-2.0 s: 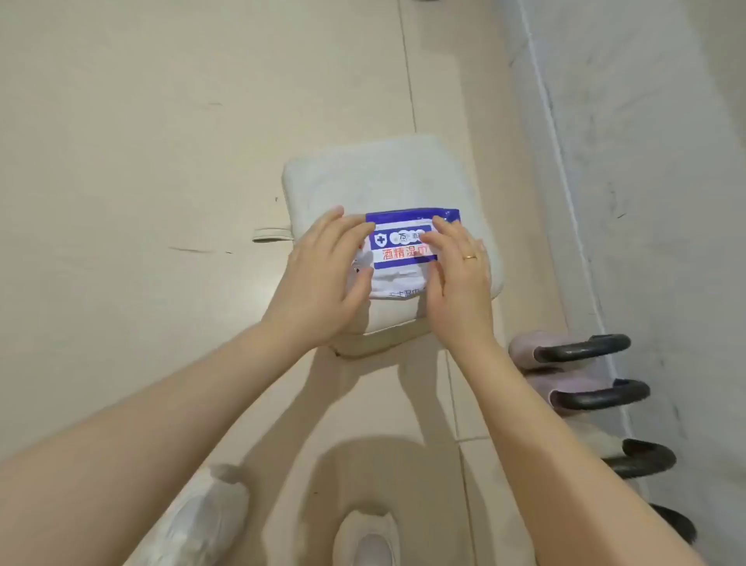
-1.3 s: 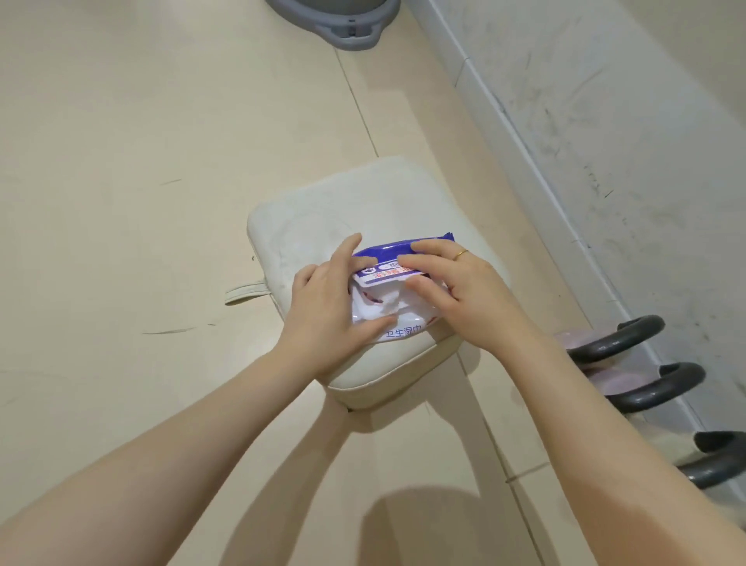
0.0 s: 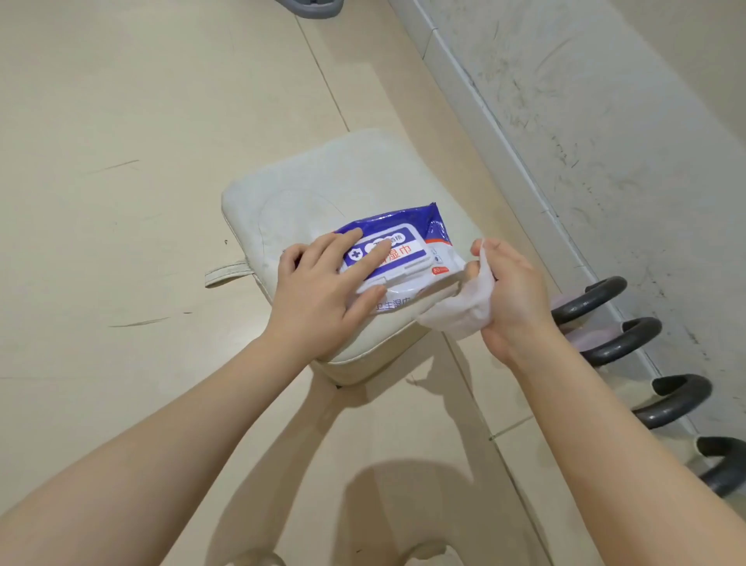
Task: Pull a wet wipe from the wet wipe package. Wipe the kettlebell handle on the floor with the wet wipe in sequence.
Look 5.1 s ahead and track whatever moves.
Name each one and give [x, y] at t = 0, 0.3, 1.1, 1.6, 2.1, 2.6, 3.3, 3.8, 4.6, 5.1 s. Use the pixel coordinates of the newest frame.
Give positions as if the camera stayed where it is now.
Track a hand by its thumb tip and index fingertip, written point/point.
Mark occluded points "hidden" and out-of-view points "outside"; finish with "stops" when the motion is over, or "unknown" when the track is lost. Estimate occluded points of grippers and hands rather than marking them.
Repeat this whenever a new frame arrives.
blue and white alcohol wet wipe package: [382, 259] [353, 258] [331, 233] stops
white wet wipe: [464, 306] [498, 352] [627, 340] [621, 341] [572, 311] [544, 325] [579, 305] [556, 298] [573, 307] [586, 300]
left hand: [380, 284]/[379, 253] [441, 286]/[429, 266] [613, 289]/[612, 295] [565, 259]/[562, 266] [565, 302]/[574, 304] [565, 301]/[571, 304] [567, 272]/[569, 290] [558, 235]/[564, 263] [562, 271]/[574, 273] [577, 316]/[567, 302]
right hand: [477, 246]/[474, 253] [493, 303]/[491, 311] [668, 347]/[621, 333] [649, 338]/[635, 332] [601, 299]/[575, 310] [546, 313]/[551, 308] [546, 306]/[583, 293] [567, 321]/[548, 324] [588, 315]/[572, 298] [604, 298]/[595, 298]

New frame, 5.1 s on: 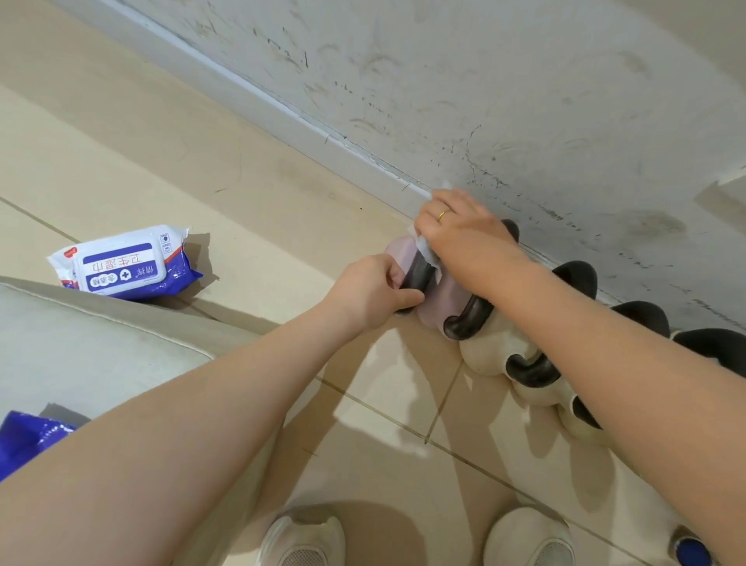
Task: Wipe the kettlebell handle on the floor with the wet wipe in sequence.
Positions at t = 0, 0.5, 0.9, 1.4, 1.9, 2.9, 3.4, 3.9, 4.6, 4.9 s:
white wet wipe: [427, 247] [416, 260] [438, 201] [445, 204] [412, 229] [411, 293] [494, 284] [493, 307] [481, 290] [463, 285]
left hand: [422, 295]/[401, 287] [420, 295]/[402, 286] [421, 296]/[403, 284] [423, 299]/[408, 288] [421, 298]/[415, 294] [404, 240]/[419, 248] [424, 255]/[430, 247] [478, 310]/[471, 292] [435, 313]/[439, 296] [416, 313]/[436, 308]
right hand: [441, 240]/[436, 234] [438, 267]/[424, 259] [453, 228]/[419, 196] [462, 184]/[426, 205] [441, 214]/[413, 216] [389, 287]/[400, 284] [548, 273]/[522, 267] [545, 302]/[500, 276] [463, 334]/[451, 321] [452, 345]/[446, 336]

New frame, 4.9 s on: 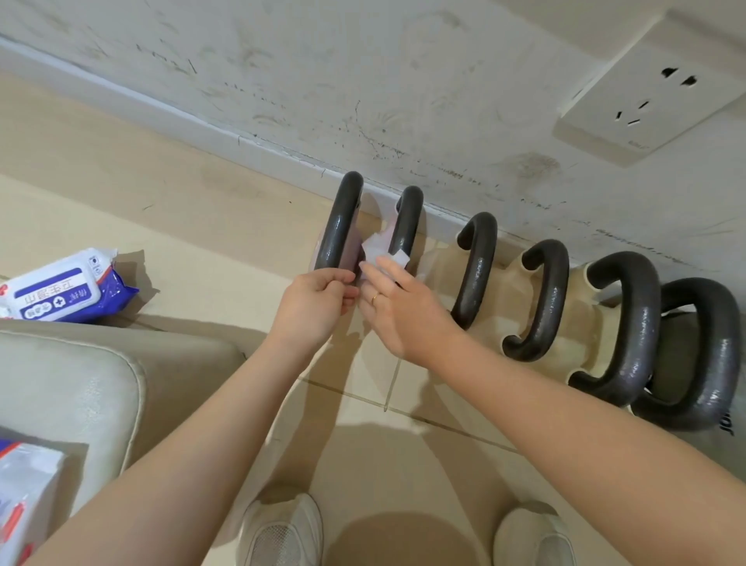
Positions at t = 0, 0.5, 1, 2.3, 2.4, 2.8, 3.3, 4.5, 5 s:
white wet wipe: [385, 254] [397, 238] [413, 263] [380, 228] [393, 231] [375, 249] [411, 270] [528, 290] [479, 263]
left hand: [336, 286]/[357, 279] [352, 276]/[366, 269] [355, 261]/[386, 277] [392, 304]/[374, 315] [394, 303]/[377, 313] [398, 271]/[388, 292] [334, 257]/[365, 272] [490, 282]/[470, 268] [471, 286]/[479, 292]
right hand: [381, 312]/[380, 305] [365, 293]/[375, 247] [371, 298]/[382, 266] [395, 201]/[386, 227] [407, 193]/[392, 212] [411, 244]/[391, 240] [365, 302]/[378, 282] [566, 253]/[536, 262] [486, 262]/[487, 236]

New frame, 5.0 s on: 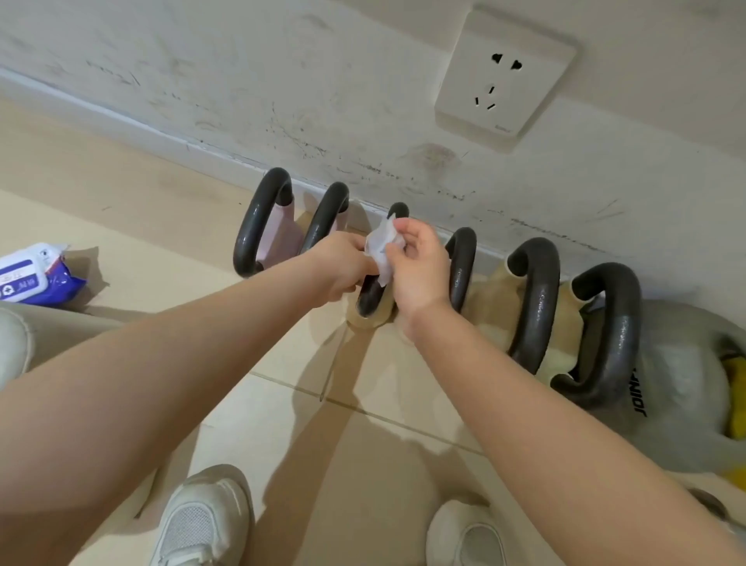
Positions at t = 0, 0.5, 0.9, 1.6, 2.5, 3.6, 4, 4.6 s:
white wet wipe: [382, 245] [387, 236] [394, 212] [363, 232] [365, 289] [377, 305] [379, 222] [392, 234]
left hand: [378, 268]/[381, 271] [385, 276]/[386, 275] [378, 287]/[388, 284] [382, 288]/[386, 290] [347, 291]/[337, 254] [366, 273]/[391, 272] [362, 281]/[385, 278] [380, 282]/[386, 268]
right hand: [388, 244]/[388, 219] [379, 243]/[370, 249] [398, 212]/[391, 209] [369, 212]/[373, 231] [374, 329]/[350, 304] [343, 327]/[376, 267] [374, 240]/[386, 210] [376, 239]/[401, 214]

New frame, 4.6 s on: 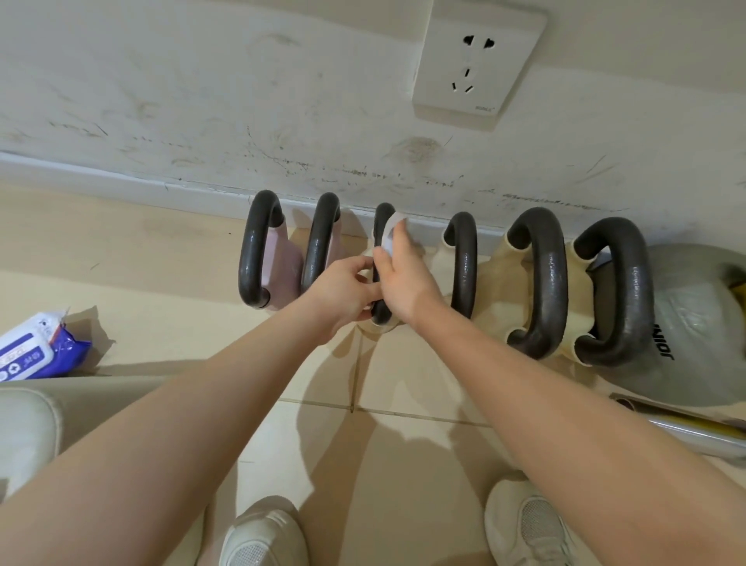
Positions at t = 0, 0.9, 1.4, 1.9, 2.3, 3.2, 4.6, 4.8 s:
white wet wipe: [392, 233] [519, 223] [428, 239] [462, 222] [468, 215] hidden [447, 255] [480, 269]
left hand: [390, 283]/[392, 268] [485, 278]/[448, 243] [469, 286]/[465, 282] [475, 285]/[463, 277] [477, 284]/[466, 274] [477, 287]/[472, 280] [480, 285]/[457, 283] [464, 268]/[447, 282]
right hand: [378, 241]/[395, 212] [552, 203]/[545, 198] [465, 225]/[447, 220] [469, 241]/[457, 229] [467, 237]/[461, 194] [436, 221]/[454, 248] [473, 252]/[455, 257] [475, 285]/[469, 254]

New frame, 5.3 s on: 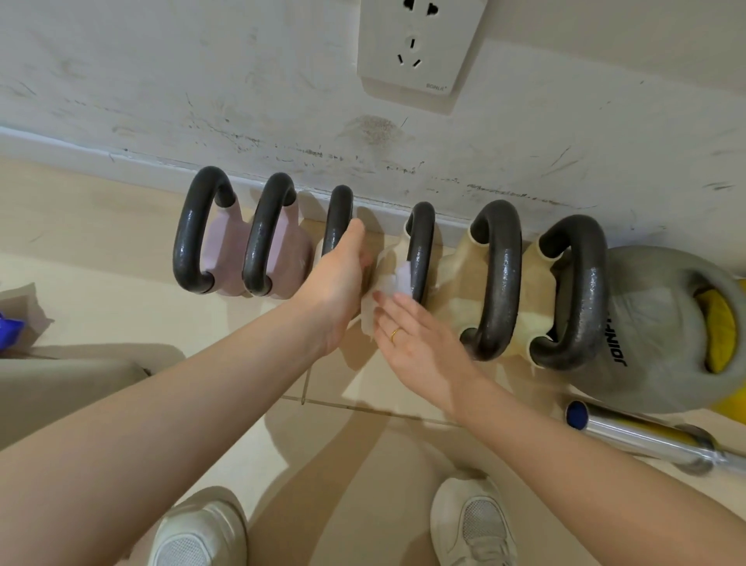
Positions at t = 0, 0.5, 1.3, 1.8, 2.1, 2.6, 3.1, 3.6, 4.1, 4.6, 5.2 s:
white wet wipe: [390, 292] [397, 349] [408, 328] [414, 326] [396, 265] [394, 297] [407, 314] [401, 319] [467, 268] [625, 230] [506, 268]
left hand: [367, 224]/[387, 243] [371, 248]/[396, 267] [410, 285]/[421, 286] [409, 294]/[417, 298] [374, 243]/[402, 274] [363, 240]/[376, 267] [365, 242]/[376, 268] [395, 259]/[421, 285] [456, 246]/[473, 248] [506, 225]/[494, 218] [506, 283]/[490, 245]
right hand: [396, 338]/[385, 326] [431, 334]/[398, 331] [379, 344]/[401, 281] [407, 324]/[394, 293] [378, 312]/[364, 286] [415, 332]/[399, 313] [430, 345]/[402, 330] [431, 294]/[409, 292] [468, 260]/[451, 252] [639, 207]/[617, 216] [513, 253]/[498, 246]

